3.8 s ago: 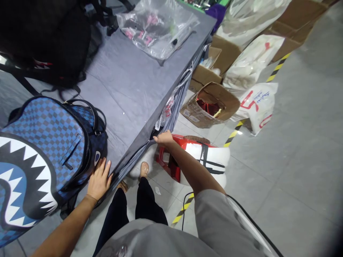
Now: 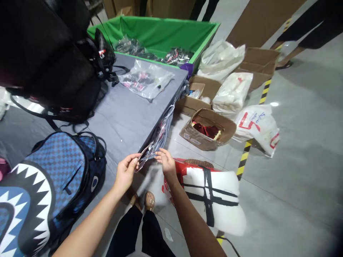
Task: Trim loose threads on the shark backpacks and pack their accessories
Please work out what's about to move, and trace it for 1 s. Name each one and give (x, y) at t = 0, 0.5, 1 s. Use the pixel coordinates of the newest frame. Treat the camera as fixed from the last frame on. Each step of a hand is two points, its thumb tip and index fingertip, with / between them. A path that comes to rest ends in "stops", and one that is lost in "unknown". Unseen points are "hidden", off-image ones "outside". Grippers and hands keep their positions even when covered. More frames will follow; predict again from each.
thin-framed eyeglasses: (146, 156) (114, 182) (90, 197)
left hand: (139, 158)/(141, 156) (101, 186)/(110, 176) (64, 197)/(95, 183)
right hand: (162, 153)/(157, 147) (123, 174)/(126, 174) (115, 184)/(116, 193)

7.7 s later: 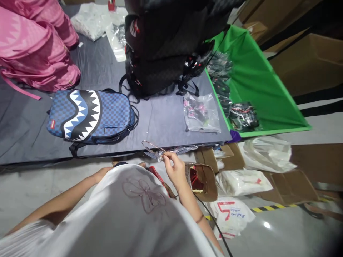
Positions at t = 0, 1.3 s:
thin-framed eyeglasses: (154, 151) (167, 154)
left hand: (117, 172)/(118, 173) (146, 155)/(152, 156)
right hand: (166, 157)/(163, 156) (173, 137)/(174, 139)

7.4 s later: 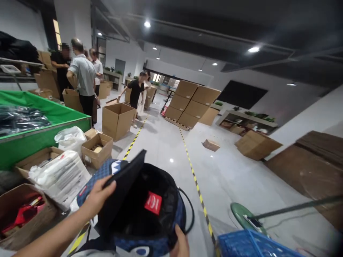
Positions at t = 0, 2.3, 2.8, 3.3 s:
blue checkered shark backpack: (134, 203) hidden (136, 94) (127, 90)
left hand: (118, 184)/(121, 183) (149, 86)/(147, 89) unknown

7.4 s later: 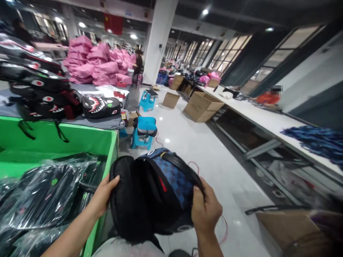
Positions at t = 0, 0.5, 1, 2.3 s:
blue checkered shark backpack: (153, 194) (194, 130) (188, 107) (181, 84)
left hand: (123, 179)/(121, 174) (183, 112)/(177, 114) (195, 94)/(193, 97) (181, 76)/(180, 77)
right hand: (197, 187)/(196, 179) (223, 134)/(222, 135) (198, 107)/(201, 105) (185, 82)/(185, 84)

